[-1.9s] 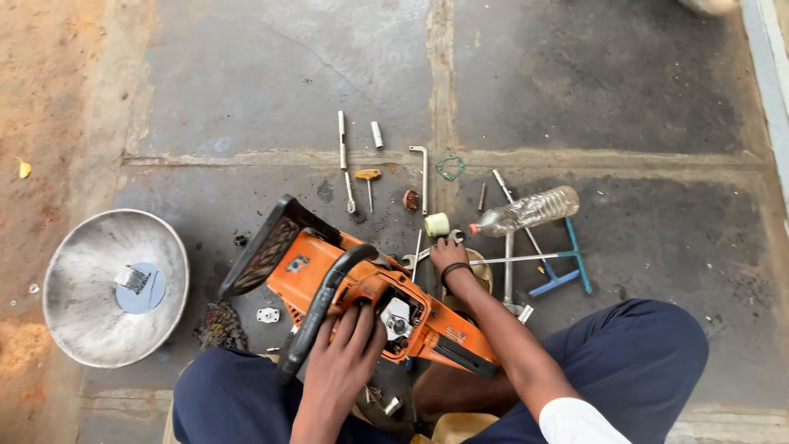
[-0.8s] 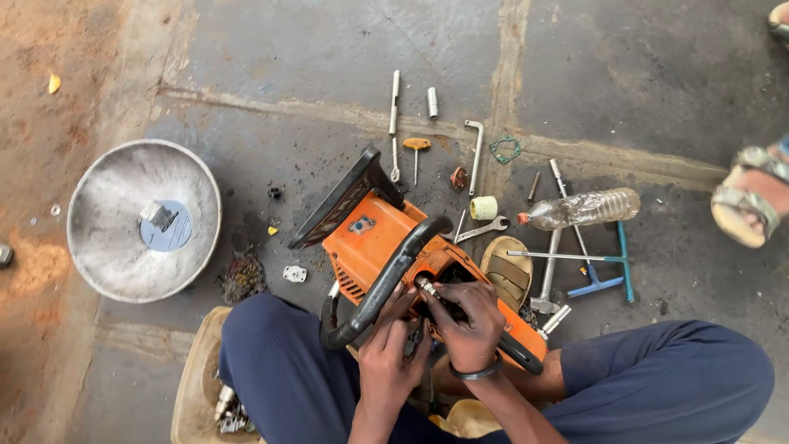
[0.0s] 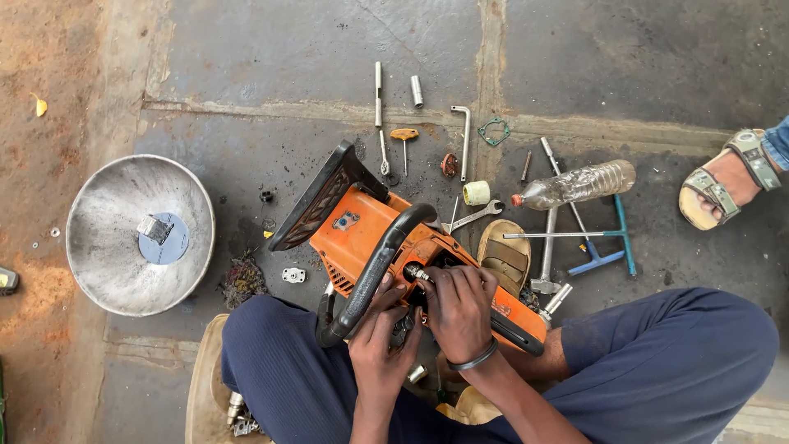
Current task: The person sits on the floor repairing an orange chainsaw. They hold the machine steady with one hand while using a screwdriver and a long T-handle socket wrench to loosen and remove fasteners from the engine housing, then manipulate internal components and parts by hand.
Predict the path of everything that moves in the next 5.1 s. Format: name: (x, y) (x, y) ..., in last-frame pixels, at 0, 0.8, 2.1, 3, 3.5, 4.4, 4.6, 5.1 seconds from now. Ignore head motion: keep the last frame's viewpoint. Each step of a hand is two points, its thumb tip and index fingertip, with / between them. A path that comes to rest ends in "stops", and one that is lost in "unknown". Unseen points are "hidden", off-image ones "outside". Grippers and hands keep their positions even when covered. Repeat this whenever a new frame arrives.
left hand: (417, 316)/(405, 312) (415, 308)/(404, 308) (413, 301)/(400, 306) (413, 301)/(402, 305) (411, 301)/(401, 306) (409, 301)/(401, 305) stops
right hand: (425, 281)/(427, 271) (422, 281)/(425, 271) (413, 278)/(429, 275) (410, 278)/(425, 274) stops

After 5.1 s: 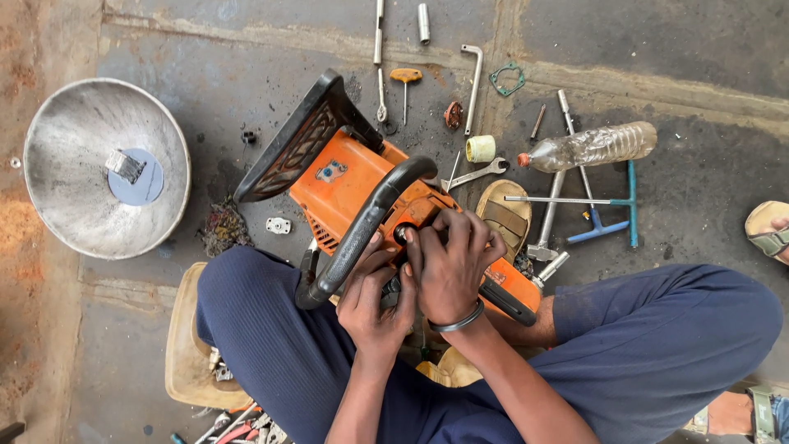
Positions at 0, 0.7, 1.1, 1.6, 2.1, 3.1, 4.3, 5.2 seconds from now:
orange chainsaw: (385, 210) (385, 209) (386, 209) (386, 211) (399, 210) (399, 232) (386, 229) (383, 226)
spark plug: (404, 233) (412, 237) (411, 235) (409, 236) (418, 233) (418, 245) (418, 245) hidden
metal spark plug socket wrench: (407, 333) (407, 333) (407, 333) (407, 333) (407, 333) hidden (434, 273) (401, 283)
left hand: (404, 265)/(396, 271) (409, 264)/(396, 270) (418, 265)/(397, 270) (414, 265)/(396, 269) (408, 260)/(400, 259) (416, 286)/(401, 286) (419, 283)/(409, 282) (423, 266)/(408, 272)
right hand: (407, 238)/(423, 238) (405, 243)/(424, 235) (408, 242)/(425, 234) (410, 243)/(422, 238) (422, 234)/(432, 239) (387, 306)/(378, 286) (465, 247)/(474, 229) (404, 236)/(390, 228)

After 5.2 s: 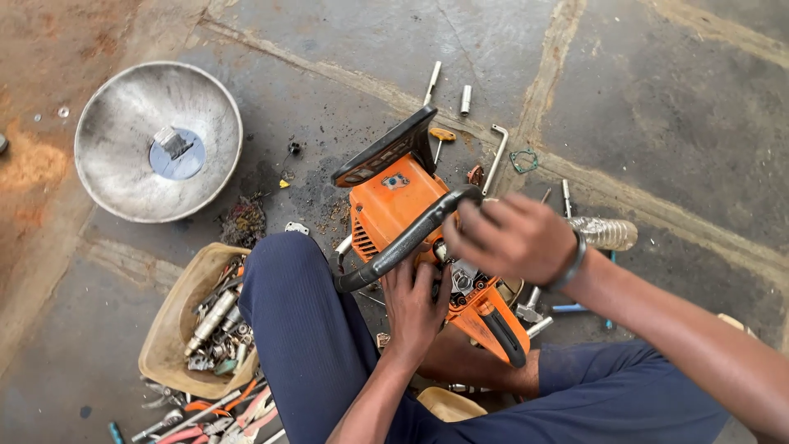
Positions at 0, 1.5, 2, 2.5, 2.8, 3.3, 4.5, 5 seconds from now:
orange chainsaw: (425, 229) (421, 230) (427, 228) (430, 234) (429, 240) (435, 240) (434, 245) (433, 227)
metal spark plug socket wrench: (451, 259) (449, 246) (487, 216) (499, 221) (509, 231) (511, 233) (543, 256) (540, 300)
left hand: (449, 272)/(435, 273) (443, 278)/(432, 255) (433, 240)/(403, 252) (435, 247)/(403, 254) (435, 252)/(405, 252) (435, 258)/(410, 254) (433, 253)/(406, 242) (433, 283)/(448, 253)
right hand: (459, 227)/(451, 217) (447, 249)/(441, 227) (496, 232)/(495, 248) (510, 230)/(501, 244) (536, 211)/(506, 247) (532, 225)/(509, 259) (503, 243)/(517, 228) (530, 269)/(538, 259)

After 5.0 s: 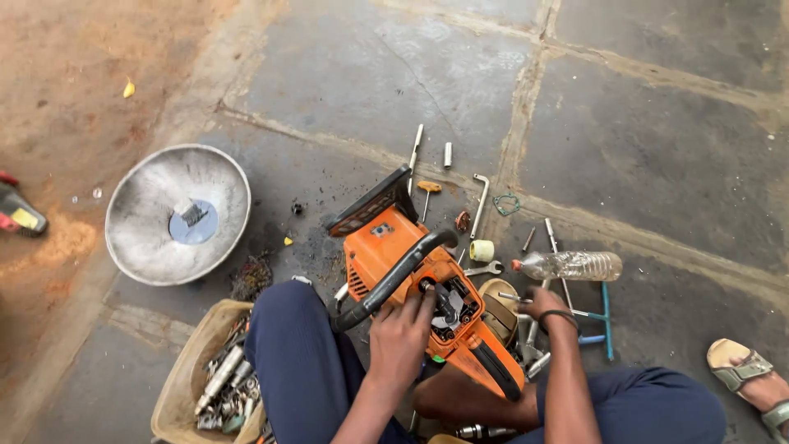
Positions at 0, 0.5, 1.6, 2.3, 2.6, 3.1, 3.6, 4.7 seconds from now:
left hand: (417, 317)/(427, 288) (413, 311)/(419, 287) (420, 326)/(418, 285) (407, 311)/(404, 289) (409, 313)/(410, 290) (439, 261)/(401, 262) (432, 261)/(402, 261) (438, 260)/(408, 267)
right hand: (519, 306)/(526, 296) (436, 319)/(435, 301) (426, 315)/(434, 302) (429, 313)/(432, 290) (435, 303)/(438, 291) (429, 314)/(443, 304) stops

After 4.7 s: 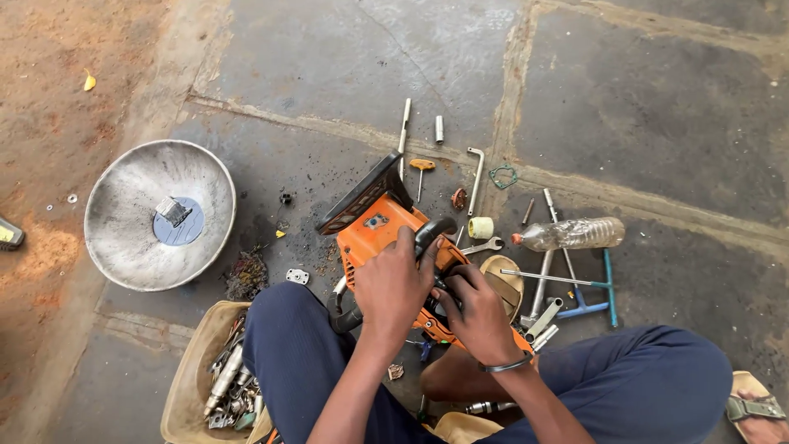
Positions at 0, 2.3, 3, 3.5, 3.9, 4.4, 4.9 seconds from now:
orange chainsaw: (407, 257) (393, 226) (399, 242) stops
right hand: (436, 292)/(446, 283) (465, 319)/(479, 306) (465, 333)/(474, 301) (474, 279)/(472, 284) (477, 282)/(474, 289) (487, 285)/(483, 292) (481, 284)/(482, 296)

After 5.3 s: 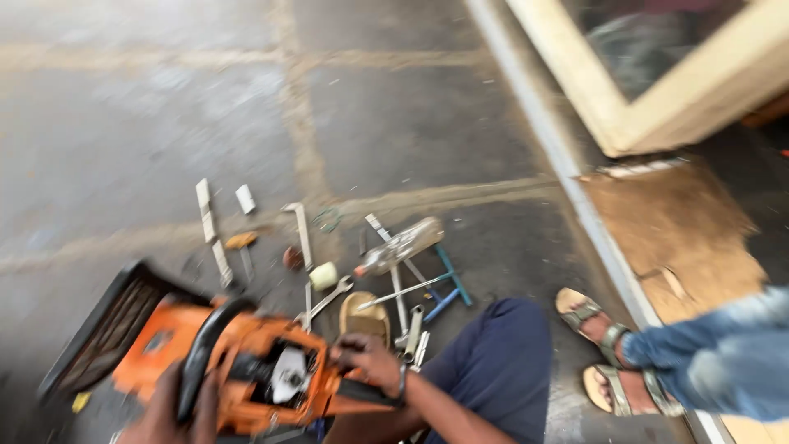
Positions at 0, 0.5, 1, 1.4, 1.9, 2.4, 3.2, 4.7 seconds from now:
orange chainsaw: (222, 364) (227, 360) (233, 357) (235, 351) stops

